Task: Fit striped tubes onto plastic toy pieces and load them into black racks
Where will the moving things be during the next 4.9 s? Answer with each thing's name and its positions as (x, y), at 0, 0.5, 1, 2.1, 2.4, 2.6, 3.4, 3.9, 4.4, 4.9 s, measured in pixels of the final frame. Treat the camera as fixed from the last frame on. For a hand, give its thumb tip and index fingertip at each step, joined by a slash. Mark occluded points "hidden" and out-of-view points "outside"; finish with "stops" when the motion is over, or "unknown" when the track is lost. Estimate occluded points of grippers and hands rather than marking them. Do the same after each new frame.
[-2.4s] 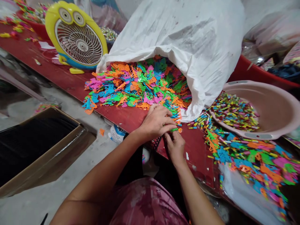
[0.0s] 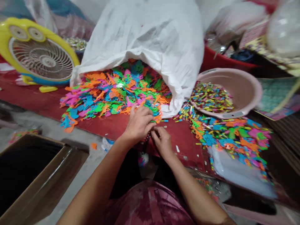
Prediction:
blue toy piece with tube: hidden (211, 139) (210, 137) (148, 123) (154, 134) (158, 127) (159, 126) (158, 126) stops
left hand: (155, 123)/(154, 123) (140, 129)/(131, 119) (149, 134)/(143, 123) (141, 132)/(140, 131) (140, 138)/(143, 131) (145, 131)/(148, 127) (147, 130)/(147, 130) (147, 131)/(147, 131) (150, 132)/(146, 130) (150, 131)/(146, 133)
right hand: (152, 133)/(150, 131) (213, 144)/(211, 145) (204, 141)/(204, 146) (151, 145)/(148, 139) stops

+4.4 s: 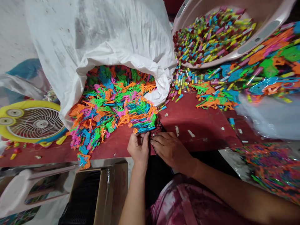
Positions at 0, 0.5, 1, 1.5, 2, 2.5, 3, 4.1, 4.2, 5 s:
green and orange toy piece: hidden hidden hidden hidden hidden (174, 118) (168, 125) (161, 120) (161, 120) (158, 123)
left hand: (148, 134)/(144, 134) (148, 132)/(146, 136) (149, 133)/(144, 136) (155, 145)/(152, 143) (147, 140)/(144, 139) (150, 134)/(145, 130) (147, 135)/(144, 129) (145, 137)/(142, 127) stops
right hand: (155, 147)/(150, 143) (155, 147)/(151, 143) (196, 122)/(189, 121) (219, 104)/(214, 97) (223, 86)/(219, 88) (169, 124)/(170, 124) (161, 130)/(162, 128) (159, 127)/(163, 129) (159, 128)/(162, 129) (156, 129)/(158, 130)

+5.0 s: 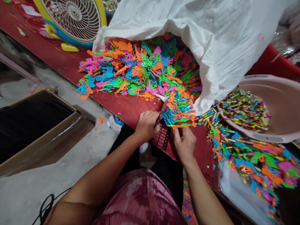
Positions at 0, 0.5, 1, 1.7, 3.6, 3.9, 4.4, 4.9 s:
black plastic rack with colorful toys: (169, 121) (169, 121) (173, 119) (169, 119) (175, 125) stops
green and orange toy piece: (182, 126) (176, 126) (179, 123) hidden hidden hidden hidden hidden
blue and green toy piece: hidden hidden hidden hidden (154, 129) (158, 127) (163, 126) (166, 126)
left hand: (158, 125)/(162, 116) (164, 131)/(162, 112) (176, 127)/(174, 124) (160, 122)/(154, 111) (162, 139)/(153, 143) (164, 133)/(163, 130) (166, 132)/(161, 131) (169, 132)/(163, 132)
right hand: (175, 128)/(174, 130) (173, 128)/(173, 132) (173, 127)/(172, 130) (189, 136)/(187, 134) (173, 169)/(159, 168) (189, 155)/(183, 150) (199, 150)/(195, 146) (190, 147)/(188, 141)

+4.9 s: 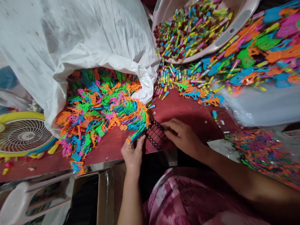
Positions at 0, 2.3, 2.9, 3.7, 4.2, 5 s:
black plastic rack with colorful toys: (144, 123) (141, 125) (140, 123) (141, 122) (140, 122) (132, 124)
blue and green toy piece: (137, 134) (135, 128) hidden hidden hidden hidden
orange and blue toy piece: hidden (210, 95) (147, 127) (150, 132) (147, 129) (137, 130)
left hand: (143, 136)/(141, 140) (140, 132)/(136, 131) (133, 134)/(133, 132) (132, 134)/(131, 127) (132, 134)/(130, 125) (132, 137)/(131, 134)
right hand: (166, 131)/(160, 128) (210, 98)/(206, 100) (151, 132)/(156, 134) (145, 137)/(141, 136) (144, 135)/(142, 132) (143, 132)/(145, 133)

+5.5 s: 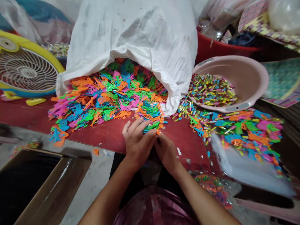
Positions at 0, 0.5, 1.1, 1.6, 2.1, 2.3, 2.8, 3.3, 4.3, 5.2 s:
black plastic rack with colorful toys: (151, 125) (145, 124) (148, 123) (149, 122) (148, 122) (150, 127) (156, 133) (170, 131) hidden (168, 136)
orange and blue toy piece: hidden hidden hidden hidden hidden hidden hidden (201, 131) (211, 146) (193, 143)
left hand: (155, 135)/(156, 132) (157, 135)/(159, 132) (158, 135)/(160, 127) (160, 133)/(161, 130) (159, 134)/(158, 124) (138, 137)/(126, 126) (151, 138)/(146, 139) (168, 150)/(166, 143) unknown
right hand: (154, 137)/(152, 139) (153, 135)/(152, 137) (154, 137)/(154, 137) (155, 135)/(153, 136) (155, 137)/(153, 136) (191, 135)/(187, 133) (208, 129)/(204, 125) (207, 127)/(202, 124) (196, 150)/(196, 152) (182, 145)/(183, 150)

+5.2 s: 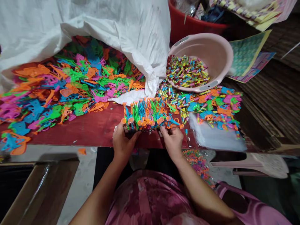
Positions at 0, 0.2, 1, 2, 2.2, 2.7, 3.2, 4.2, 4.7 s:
orange and blue toy piece: (172, 124) (169, 128) (166, 124) (165, 121) (165, 120) (161, 117) (161, 116) (157, 116) hidden
right hand: (162, 127)/(163, 132) (162, 128)/(160, 132) (166, 130)/(165, 130) (164, 126)/(162, 128) (164, 126)/(163, 129) (163, 125)/(160, 126) (160, 123)/(158, 124) (163, 123)/(162, 125) (181, 109)/(179, 110)

